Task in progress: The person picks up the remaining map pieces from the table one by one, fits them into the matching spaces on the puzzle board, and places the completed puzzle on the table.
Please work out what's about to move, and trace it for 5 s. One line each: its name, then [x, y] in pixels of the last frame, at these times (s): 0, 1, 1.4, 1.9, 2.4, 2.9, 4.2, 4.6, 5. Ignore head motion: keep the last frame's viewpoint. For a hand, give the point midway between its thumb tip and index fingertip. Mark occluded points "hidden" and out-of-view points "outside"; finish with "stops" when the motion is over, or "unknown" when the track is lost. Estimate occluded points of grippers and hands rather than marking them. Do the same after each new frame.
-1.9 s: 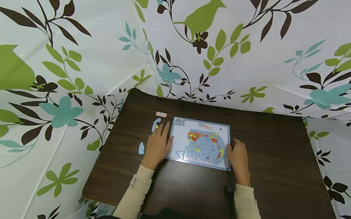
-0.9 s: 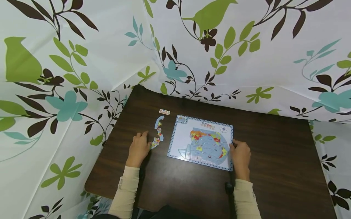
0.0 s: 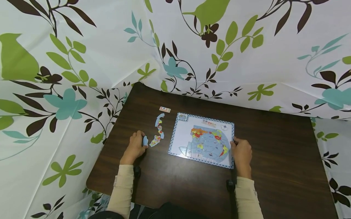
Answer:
plain light blue edge puzzle piece: [145, 141] [161, 135] [173, 136] [184, 140] [183, 140] stops
left hand: [142, 142] [159, 134] [171, 134] [183, 137] [184, 137] [179, 137] [179, 137] [166, 122] [158, 113]

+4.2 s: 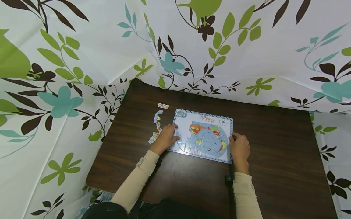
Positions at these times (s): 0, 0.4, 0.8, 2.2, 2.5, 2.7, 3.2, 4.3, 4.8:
curved blue edge puzzle piece: [159, 112] [159, 112] [159, 112] [161, 112] [166, 110] [174, 112] [187, 118] [190, 122] [191, 122]
left hand: [177, 134] [165, 118] [156, 110] [158, 111] [163, 110] [170, 111] [186, 118] [188, 121] [188, 121]

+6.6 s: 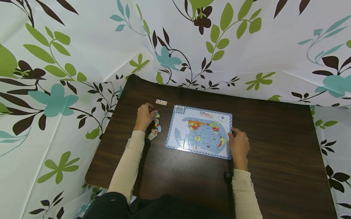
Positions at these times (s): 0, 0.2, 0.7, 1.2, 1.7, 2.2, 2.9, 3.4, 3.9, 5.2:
blue puzzle piece with yellow patch: [156, 115] [156, 115] [156, 115] [156, 115] [158, 114] [170, 114] [181, 122] stops
left hand: [152, 109] [152, 111] [153, 115] [154, 117] [154, 114] [166, 113] [178, 120] [183, 121] stops

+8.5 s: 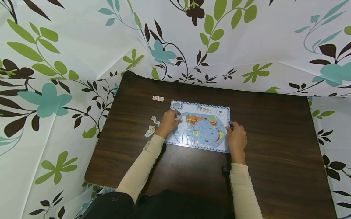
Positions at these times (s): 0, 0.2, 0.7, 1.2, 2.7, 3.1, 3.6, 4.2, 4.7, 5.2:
irregular multicolored and blue puzzle piece: [156, 120] [156, 120] [156, 120] [157, 122] [159, 115] [170, 116] [180, 120] [184, 121] stops
left hand: [180, 118] [179, 118] [179, 117] [153, 114] [159, 115] [170, 114] [181, 118] [185, 122] stops

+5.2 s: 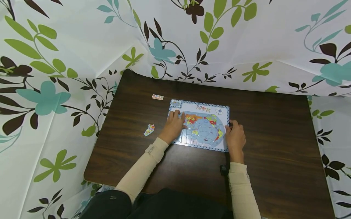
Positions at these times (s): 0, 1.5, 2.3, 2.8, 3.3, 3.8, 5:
colorful Africa puzzle piece: [150, 130] hidden [150, 128] [152, 129] [159, 125] [172, 124] [180, 125]
left hand: [185, 121] [165, 109] [147, 131] [147, 132] [156, 126] [169, 124] [177, 125]

